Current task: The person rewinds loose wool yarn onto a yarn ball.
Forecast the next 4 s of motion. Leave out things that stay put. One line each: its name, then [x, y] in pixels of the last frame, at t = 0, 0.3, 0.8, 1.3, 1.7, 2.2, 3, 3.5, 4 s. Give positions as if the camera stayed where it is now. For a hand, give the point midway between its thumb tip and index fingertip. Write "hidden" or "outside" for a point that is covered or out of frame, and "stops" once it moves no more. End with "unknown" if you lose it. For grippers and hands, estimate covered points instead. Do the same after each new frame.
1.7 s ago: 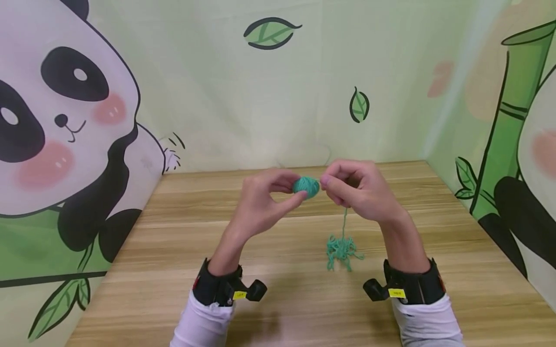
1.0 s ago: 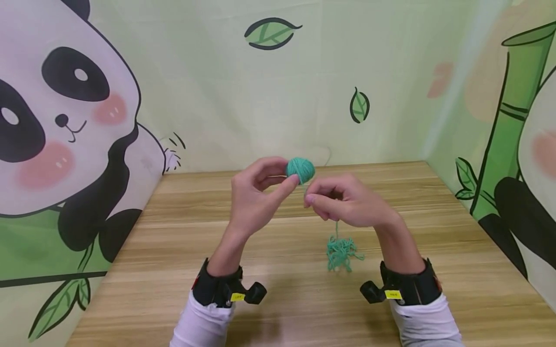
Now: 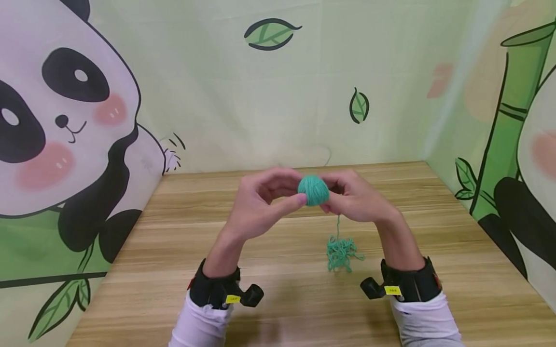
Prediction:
teal yarn ball: [313, 191] [316, 198] [316, 202] [313, 201] [310, 198] [306, 192] [295, 168] [296, 171] [298, 177]
left hand: [299, 190] [302, 197] [304, 201] [304, 201] [302, 198] [299, 192] [284, 170] [283, 172] [286, 175]
right hand: [308, 195] [308, 193] [312, 189] [316, 187] [318, 187] [320, 187] [308, 205] [306, 203] [304, 200]

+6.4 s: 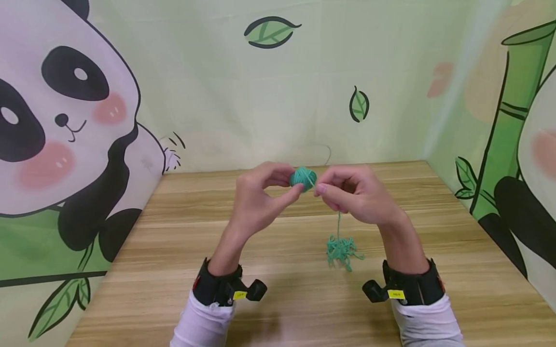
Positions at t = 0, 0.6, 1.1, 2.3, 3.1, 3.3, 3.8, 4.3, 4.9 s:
teal yarn ball: [303, 179] [301, 174] [314, 196] [311, 195] [300, 172] [299, 171] [304, 176] stops
left hand: [294, 181] [289, 175] [299, 195] [302, 195] [288, 172] [286, 171] [290, 171] [296, 178] [294, 178]
right hand: [311, 192] [302, 199] [308, 187] [314, 183] [303, 193] stops

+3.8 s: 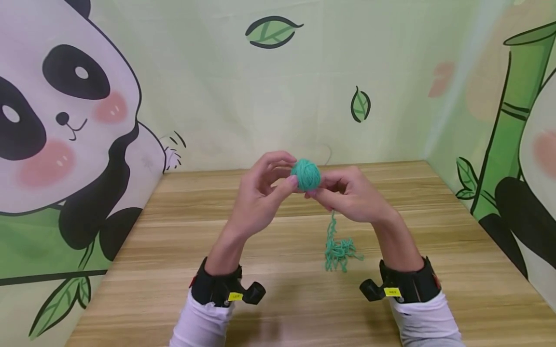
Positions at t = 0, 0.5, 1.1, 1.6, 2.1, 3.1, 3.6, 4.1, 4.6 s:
teal yarn ball: [306, 175] [307, 177] [306, 179] [312, 195] [314, 201] [309, 194] [305, 188] [299, 173] [299, 176]
left hand: [291, 171] [297, 178] [296, 178] [303, 192] [307, 199] [303, 192] [299, 186] [291, 174] [289, 174]
right hand: [304, 193] [305, 194] [304, 196] [308, 189] [310, 185] [316, 181] [315, 185] [303, 198] [302, 200]

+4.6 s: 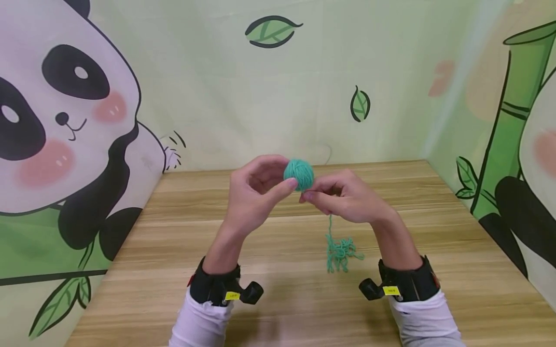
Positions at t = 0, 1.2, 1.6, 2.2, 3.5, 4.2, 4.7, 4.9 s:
teal yarn ball: [299, 175] [315, 209] [312, 203] [306, 197] [300, 174] [304, 181] [309, 193] [310, 198]
left hand: [288, 174] [307, 206] [305, 201] [301, 195] [291, 174] [294, 179] [299, 192] [300, 196]
right hand: [301, 199] [311, 189] [313, 185] [319, 182] [305, 201] [306, 199] [307, 194] [307, 191]

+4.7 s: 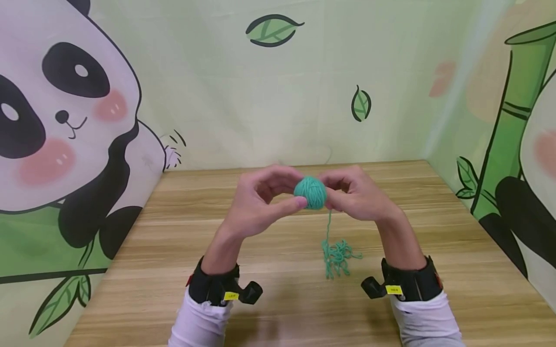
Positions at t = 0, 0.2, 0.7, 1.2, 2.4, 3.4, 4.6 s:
teal yarn ball: [310, 193] [311, 198] [316, 207] [312, 202] [304, 182] [297, 167] [315, 207]
left hand: [300, 192] [301, 195] [307, 205] [306, 200] [297, 181] [287, 168] [306, 204]
right hand: [308, 194] [308, 190] [313, 186] [315, 183] [311, 192] [305, 199] [314, 183]

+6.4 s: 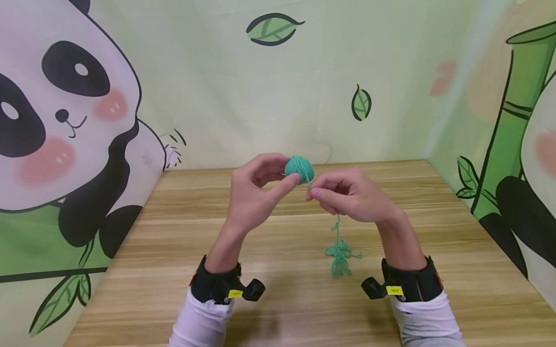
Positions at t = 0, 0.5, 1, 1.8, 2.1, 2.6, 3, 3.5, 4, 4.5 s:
teal yarn ball: [299, 171] [301, 172] [308, 186] [317, 210] [315, 206] [312, 200] [308, 188] [300, 171] [302, 174] [309, 190]
loose teal yarn: [340, 255] [340, 254] [339, 253] [339, 252] [339, 252] [335, 258] [338, 257] [334, 257] [333, 253] [331, 242]
left hand: [290, 171] [290, 171] [297, 185] [309, 207] [308, 203] [305, 198] [301, 186] [291, 172] [291, 173] [298, 187]
right hand: [307, 196] [304, 201] [308, 194] [315, 182] [317, 180] [322, 174] [318, 180] [304, 199] [303, 204] [308, 192]

